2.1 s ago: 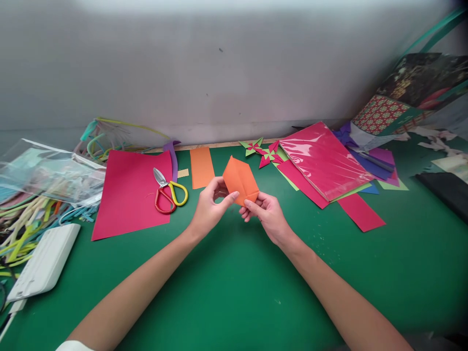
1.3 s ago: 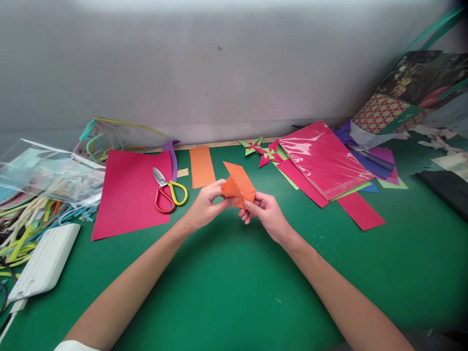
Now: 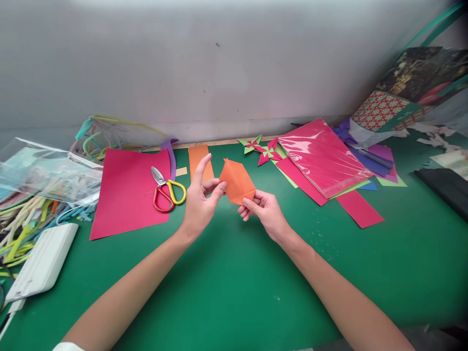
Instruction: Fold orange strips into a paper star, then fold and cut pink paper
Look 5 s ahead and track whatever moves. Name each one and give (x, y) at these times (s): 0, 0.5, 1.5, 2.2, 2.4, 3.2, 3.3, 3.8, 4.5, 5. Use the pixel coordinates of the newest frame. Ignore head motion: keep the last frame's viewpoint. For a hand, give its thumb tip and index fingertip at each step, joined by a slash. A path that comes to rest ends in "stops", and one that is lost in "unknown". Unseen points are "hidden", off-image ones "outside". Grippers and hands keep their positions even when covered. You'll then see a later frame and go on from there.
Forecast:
folded orange paper strip: (237, 182) (236, 184) (235, 186) (234, 189) (235, 189) (233, 181) (232, 186) (236, 218) (239, 180) (236, 186)
left hand: (227, 184)/(221, 163) (231, 190)/(224, 164) (237, 191)/(228, 173) (231, 204)/(238, 202) (229, 203)/(238, 205) (242, 197)/(242, 197) (239, 196)/(241, 193) (242, 208)/(248, 191) (239, 196)/(242, 192) (232, 189)/(230, 186)

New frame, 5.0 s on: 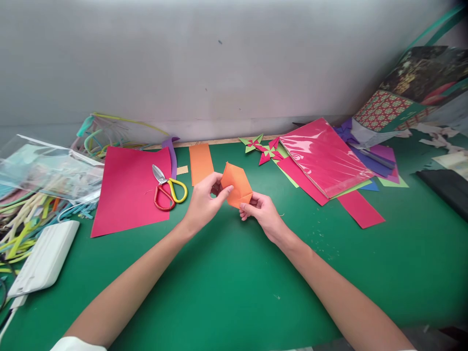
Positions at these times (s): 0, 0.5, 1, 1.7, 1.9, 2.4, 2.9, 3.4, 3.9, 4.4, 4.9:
folded orange paper strip: (237, 185) (248, 194) (247, 192) (237, 182) (238, 181) (235, 192) (235, 187) (238, 180) (237, 186) (237, 188) (231, 195)
left hand: (233, 188)/(230, 185) (236, 208)/(245, 211) (231, 201)/(239, 204) (232, 186)/(230, 179) (238, 192)/(237, 189) (220, 188)/(231, 169) (229, 187)/(236, 176) (240, 194)/(240, 188) (236, 193)/(241, 192) (230, 190)/(236, 189) (219, 196)/(227, 186)
right hand: (239, 204)/(239, 204) (247, 197)/(245, 196) (249, 194)/(247, 193) (241, 202)/(239, 199) (241, 202)/(238, 198) (243, 206)/(241, 205) (240, 204)/(238, 203) (241, 202)/(238, 199) (237, 204)/(237, 204) (239, 202)/(238, 203) (238, 212)/(236, 213)

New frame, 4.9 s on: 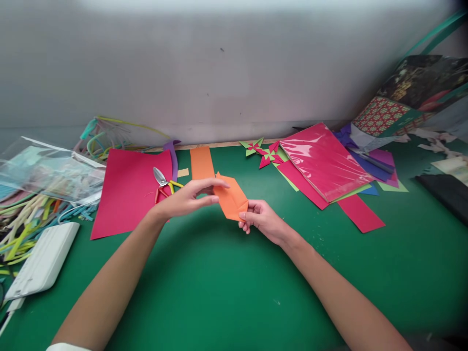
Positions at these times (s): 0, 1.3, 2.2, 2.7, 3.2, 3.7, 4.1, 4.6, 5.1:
folded orange paper strip: (232, 198) (239, 186) (233, 194) (228, 218) (232, 209) (233, 206) stops
left hand: (220, 199)/(228, 189) (235, 192)/(234, 191) (228, 194)/(232, 180) (222, 224)/(218, 210) (240, 201)/(229, 201) (237, 194)/(230, 199) (238, 198)/(230, 204) (236, 192)/(229, 201) (239, 199)/(230, 202)
right hand: (239, 216)/(237, 216) (240, 205)/(239, 206) (237, 212)/(236, 211) (232, 231)/(229, 232) (233, 222)/(229, 221) (233, 218)/(232, 217) stops

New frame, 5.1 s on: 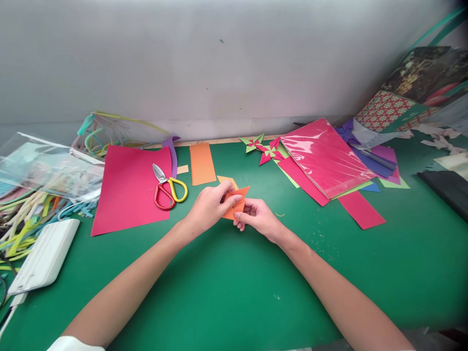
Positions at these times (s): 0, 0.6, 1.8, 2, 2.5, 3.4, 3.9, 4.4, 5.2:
folded orange paper strip: (235, 202) (235, 200) (234, 200) (233, 201) (236, 198) (239, 195) (239, 195) (235, 201) (255, 186)
left hand: (238, 196)/(229, 199) (240, 198)/(232, 202) (237, 196)/(227, 206) (231, 203)/(225, 204) (237, 196)/(226, 201) (243, 197)/(235, 199) (241, 196)/(235, 199) (235, 220)/(240, 208) (242, 192)/(239, 192)
right hand: (233, 214)/(232, 212) (233, 215)/(230, 212) (233, 215)/(230, 213) (234, 215)/(231, 215) (236, 211)/(233, 210) (238, 210)/(236, 209) (238, 210)/(235, 208) (241, 215)/(238, 216) (245, 197)/(245, 195)

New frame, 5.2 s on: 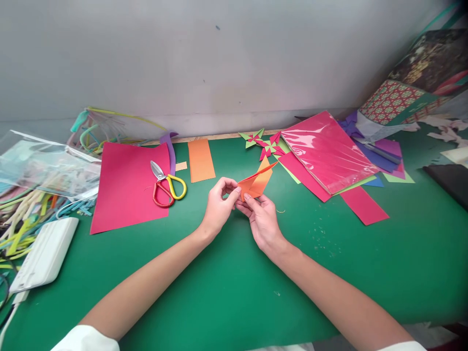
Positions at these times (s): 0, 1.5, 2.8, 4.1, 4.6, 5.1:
folded orange paper strip: (255, 182) (254, 182) (230, 206) (235, 190) stops
left hand: (241, 188)/(238, 188) (239, 189)/(236, 190) (225, 213)/(228, 210) (236, 190)/(234, 195) stops
right hand: (245, 194)/(244, 191) (244, 194)/(243, 191) (236, 209)/(238, 214) (241, 195)/(240, 200) stops

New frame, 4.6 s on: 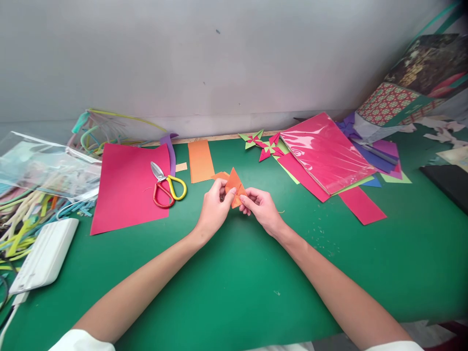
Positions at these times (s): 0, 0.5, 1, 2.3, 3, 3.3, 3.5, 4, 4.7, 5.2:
folded orange paper strip: (234, 187) (234, 188) (239, 192) (249, 185) (244, 188) stops
left hand: (237, 189)/(232, 192) (238, 191)/(234, 192) (242, 195)/(238, 198) (246, 199)/(245, 209) (246, 198)/(237, 211) (246, 199)/(238, 209) (245, 198)/(239, 208) (246, 199)/(243, 212) stops
right hand: (239, 195)/(239, 201) (239, 195)/(239, 203) (242, 192)/(244, 205) (256, 184)/(255, 199) (252, 188)/(252, 203) (250, 188)/(249, 202) (249, 189)/(246, 198) (250, 188)/(249, 196) stops

